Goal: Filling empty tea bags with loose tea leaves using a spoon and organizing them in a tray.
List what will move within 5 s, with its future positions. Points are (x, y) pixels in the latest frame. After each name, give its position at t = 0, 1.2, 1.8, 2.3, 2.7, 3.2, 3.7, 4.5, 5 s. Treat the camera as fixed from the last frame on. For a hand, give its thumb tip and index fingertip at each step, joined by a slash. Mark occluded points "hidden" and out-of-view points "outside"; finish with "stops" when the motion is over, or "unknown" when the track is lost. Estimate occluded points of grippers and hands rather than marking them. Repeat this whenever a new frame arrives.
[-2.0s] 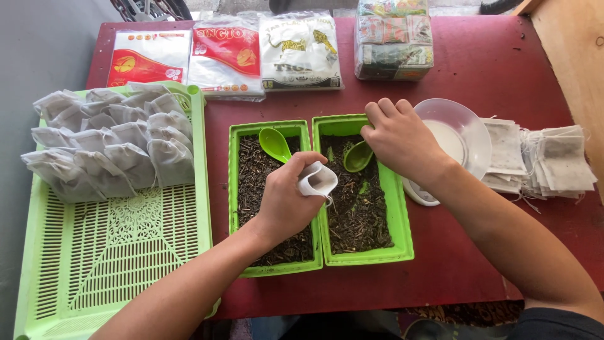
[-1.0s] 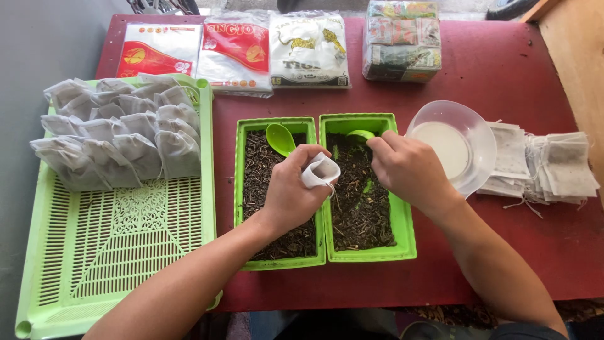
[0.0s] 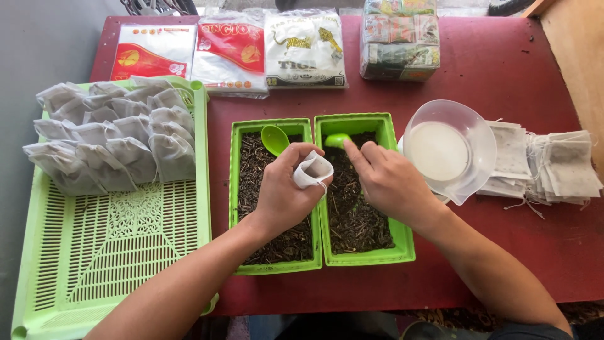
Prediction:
green plastic spoon: (342, 142) (350, 147) (361, 173) (379, 188) (367, 194) (359, 182) (363, 174) (367, 157) (370, 158)
right hand: (367, 166)/(344, 137) (379, 165)/(359, 145) (381, 180)/(374, 174) (400, 182)/(391, 181) (382, 185)/(373, 189) (366, 178)/(363, 172) (367, 160)/(370, 160) (380, 146)/(375, 145) (382, 147)/(380, 145)

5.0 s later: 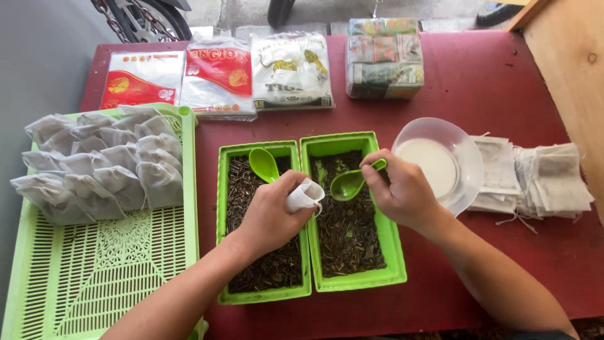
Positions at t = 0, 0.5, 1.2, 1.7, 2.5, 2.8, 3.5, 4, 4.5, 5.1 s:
green plastic spoon: (355, 179) (358, 155) (346, 168) (362, 160) (360, 168) (356, 183) (349, 195) (346, 197) (355, 194) (338, 213)
right hand: (366, 168)/(364, 166) (365, 164)/(362, 157) (358, 180)/(351, 171) (374, 175)/(368, 163) (368, 176)/(368, 168) (361, 191)/(366, 186) (358, 202)/(355, 197) (352, 197)/(344, 199) (360, 193)/(353, 196) (347, 202)/(345, 204)

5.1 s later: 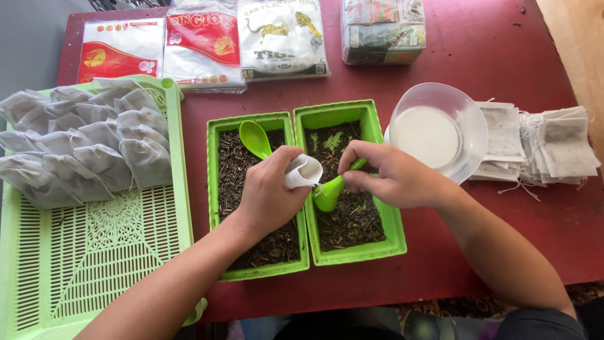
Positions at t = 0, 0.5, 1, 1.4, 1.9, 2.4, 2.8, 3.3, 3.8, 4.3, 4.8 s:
green plastic spoon: (335, 187) (337, 220) (332, 211) (341, 201) (360, 190) (358, 171) (342, 201) (331, 159) (329, 169) (339, 150) (354, 145)
right hand: (345, 175)/(343, 177) (337, 197)/(327, 198) (333, 190)/(334, 192) (345, 181)/(351, 175) (364, 164)/(367, 154) (361, 148)/(364, 138) (348, 178)/(365, 169) (340, 158)/(335, 148) (326, 175)/(320, 169) (347, 151)/(339, 143) (362, 126)/(365, 129)

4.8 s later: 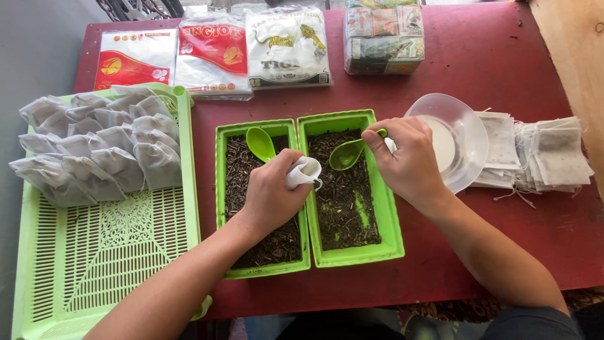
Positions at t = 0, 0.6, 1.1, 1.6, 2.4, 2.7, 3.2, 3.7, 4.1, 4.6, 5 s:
green plastic spoon: (354, 150) (354, 153) (354, 145) (353, 132) (338, 137) (330, 142) (325, 158) (345, 153) (352, 150) (350, 147) (356, 148)
left hand: (304, 177)/(304, 164) (304, 177)/(303, 164) (305, 177)/(304, 165) (306, 176)/(304, 163) (306, 176)/(305, 162) (305, 175)/(304, 163) (305, 176)/(304, 164) (304, 177)/(303, 163) (304, 177)/(303, 161) (308, 173)/(305, 161) (311, 171)/(302, 151)
right hand: (362, 132)/(365, 136) (364, 131)/(362, 137) (359, 134)/(360, 133) (348, 128)/(358, 131) (330, 135)/(337, 139) (325, 139)/(329, 140) (312, 142)/(329, 152) (342, 117)/(347, 133) (347, 110)/(355, 123) (351, 107)/(352, 119) (360, 105)/(359, 118)

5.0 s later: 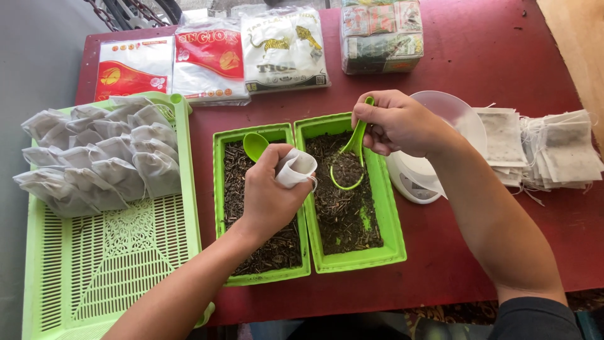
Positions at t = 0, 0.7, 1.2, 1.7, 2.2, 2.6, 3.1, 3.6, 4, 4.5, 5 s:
white drawstring tea bag: (295, 169) (302, 175) (306, 180) (294, 176) (291, 175) (288, 178) (290, 174) (288, 173) (292, 176) stops
green plastic spoon: (353, 151) (348, 142) (335, 150) (305, 162) (303, 166) (301, 170) (301, 171) (339, 140) (325, 130) (326, 140) (349, 154)
left hand: (307, 176)/(297, 157) (309, 182)/(306, 164) (310, 188)/(301, 154) (316, 180)/(290, 143) (323, 187)/(294, 130) (317, 181)/(293, 162) (310, 179)/(299, 164) (304, 177)/(299, 167) (304, 178)/(299, 170) stops
right hand: (355, 107)/(356, 121) (369, 97)/(365, 117) (355, 118)/(347, 135) (318, 178)/(315, 168) (326, 196)/(318, 182) (332, 208)/(323, 191) (330, 207)/(322, 188) (348, 126)/(352, 127) (328, 141)/(323, 136) (332, 147)/(325, 135) (345, 144)/(362, 146)

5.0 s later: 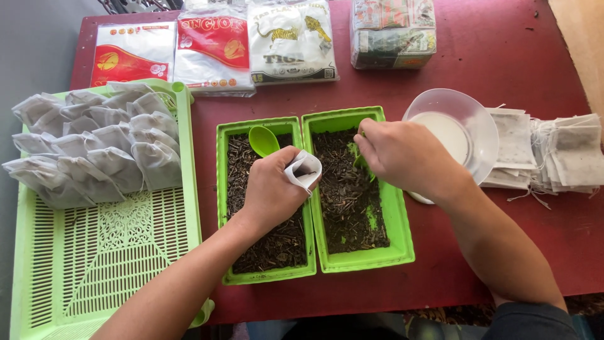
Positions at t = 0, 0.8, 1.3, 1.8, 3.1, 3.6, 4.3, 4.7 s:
green plastic spoon: (360, 151) (336, 184) (353, 176) (368, 170) (359, 146) (348, 152) (318, 165) (314, 163)
left hand: (315, 174)/(308, 168) (317, 176)/(309, 167) (316, 174)/(308, 166) (315, 174)/(308, 166) (324, 178)/(318, 160) (328, 187)/(318, 158) (328, 177)/(312, 150) (322, 174)/(307, 148)
right hand: (356, 141)/(373, 143) (326, 165)/(340, 175) (350, 147)/(353, 163) (365, 127)/(366, 144) (378, 101)/(374, 118) (370, 120)/(360, 139) (334, 198)/(323, 182) (338, 201)/(329, 186)

